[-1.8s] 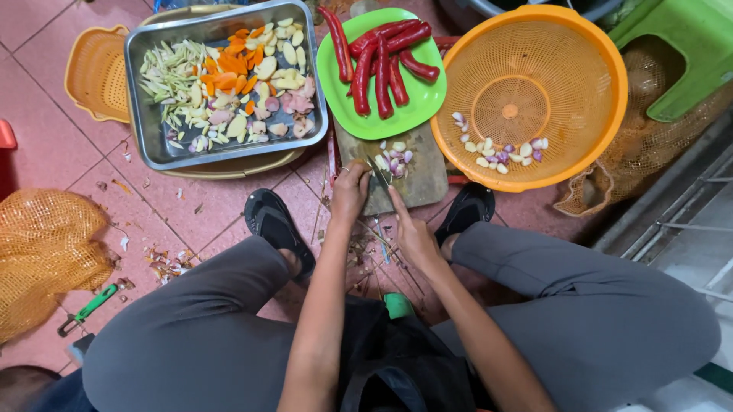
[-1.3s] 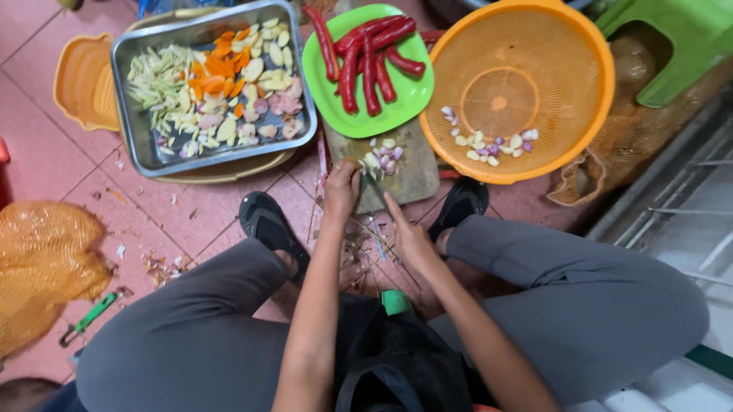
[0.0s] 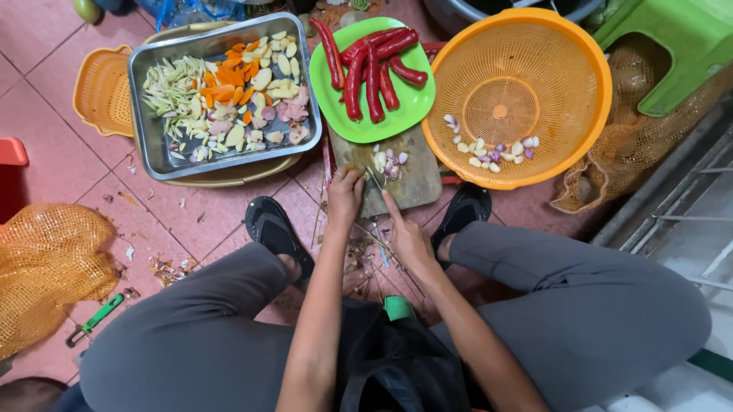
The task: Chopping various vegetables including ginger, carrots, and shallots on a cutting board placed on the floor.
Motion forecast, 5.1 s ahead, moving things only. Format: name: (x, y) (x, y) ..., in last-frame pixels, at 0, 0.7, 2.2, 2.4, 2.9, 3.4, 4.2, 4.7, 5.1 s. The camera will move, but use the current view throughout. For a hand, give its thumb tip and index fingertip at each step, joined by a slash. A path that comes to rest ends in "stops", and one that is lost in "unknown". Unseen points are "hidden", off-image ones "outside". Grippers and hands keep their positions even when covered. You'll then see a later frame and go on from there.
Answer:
kitchen knife: (379, 187) (378, 190) (371, 184) (378, 195) (379, 190) (379, 192) (382, 185) (376, 187) (382, 201)
right hand: (394, 223)/(390, 190) (397, 234)/(390, 194) (388, 219)/(380, 185) (395, 233)/(388, 199) (399, 235)/(390, 199) (400, 237)/(390, 199) (392, 216)/(391, 185) (391, 220)/(386, 188) (402, 241)/(397, 208)

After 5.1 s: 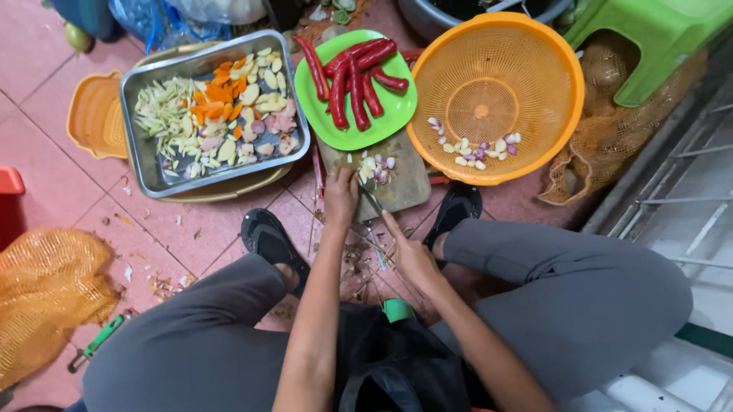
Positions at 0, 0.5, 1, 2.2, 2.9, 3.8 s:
kitchen knife: (374, 204) (374, 193) (374, 183) (391, 187) (378, 189) (368, 183)
left hand: (358, 175)/(357, 170) (398, 155)/(396, 152) (355, 185)/(348, 173) (360, 172)/(359, 158) (365, 174)/(362, 160) (359, 189)/(359, 184)
right hand: (397, 241)/(390, 210) (385, 230)/(384, 222) (393, 219)/(391, 189) (405, 223)/(401, 192) (393, 222)/(392, 194) (385, 219)/(378, 187)

